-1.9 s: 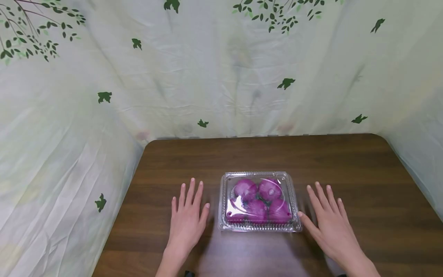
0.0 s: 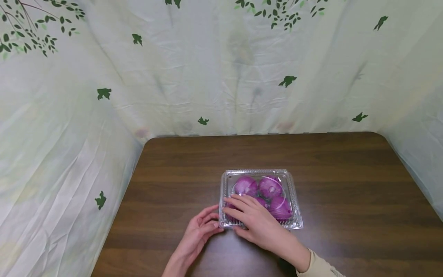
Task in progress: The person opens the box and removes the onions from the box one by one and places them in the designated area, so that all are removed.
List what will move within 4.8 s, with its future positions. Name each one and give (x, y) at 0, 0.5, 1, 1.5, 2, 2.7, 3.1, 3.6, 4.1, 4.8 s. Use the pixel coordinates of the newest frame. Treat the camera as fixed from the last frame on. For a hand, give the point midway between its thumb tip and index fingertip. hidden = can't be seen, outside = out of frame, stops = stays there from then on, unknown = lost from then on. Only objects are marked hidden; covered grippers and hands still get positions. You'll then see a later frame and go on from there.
right hand: (221, 219) (215, 219) (216, 221) (214, 222) (215, 219) (238, 211) (260, 206) (272, 202) (278, 203) (283, 203)

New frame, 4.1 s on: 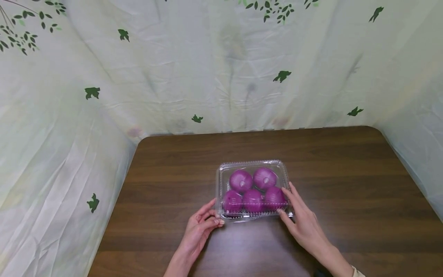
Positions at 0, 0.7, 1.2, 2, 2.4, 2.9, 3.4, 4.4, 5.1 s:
left hand: (211, 210) (210, 207) (221, 203) stops
right hand: (274, 201) (279, 201) (279, 203) (286, 177) (284, 158) (278, 147) (273, 151) (276, 157) (277, 169)

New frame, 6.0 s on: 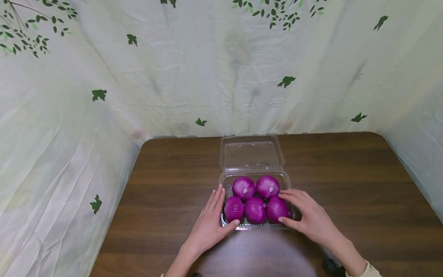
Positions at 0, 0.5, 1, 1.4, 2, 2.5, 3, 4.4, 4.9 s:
red onion: (278, 209) (277, 210) (277, 210) (277, 209) (278, 209) (278, 207) (282, 199) (314, 182) (314, 179)
right hand: (272, 208) (270, 208) (269, 209) (268, 208) (266, 208) (267, 207) (273, 199) (305, 181) (302, 178)

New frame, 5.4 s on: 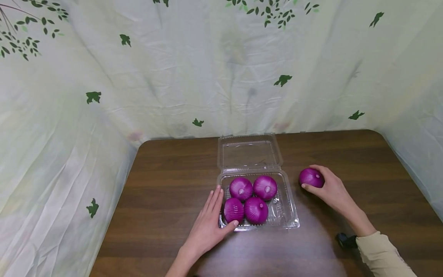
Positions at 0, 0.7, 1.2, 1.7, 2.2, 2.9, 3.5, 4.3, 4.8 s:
right hand: (300, 176) (303, 177) (308, 178) (300, 182) (281, 186) (261, 188) (256, 189) stops

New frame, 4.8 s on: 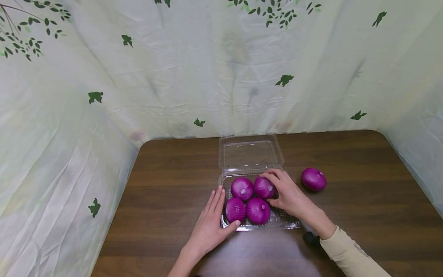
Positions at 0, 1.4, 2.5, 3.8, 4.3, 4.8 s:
red onion: (265, 187) (272, 189) (290, 186) (321, 180) (330, 179) (341, 177)
right hand: (257, 189) (264, 190) (282, 188) (315, 182) (322, 181) (334, 177)

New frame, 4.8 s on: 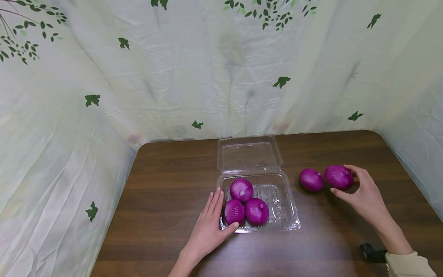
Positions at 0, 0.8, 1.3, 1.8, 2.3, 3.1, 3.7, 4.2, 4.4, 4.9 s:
right hand: (331, 178) (331, 180) (331, 180) (329, 181) (300, 190) (256, 211) (248, 211) stops

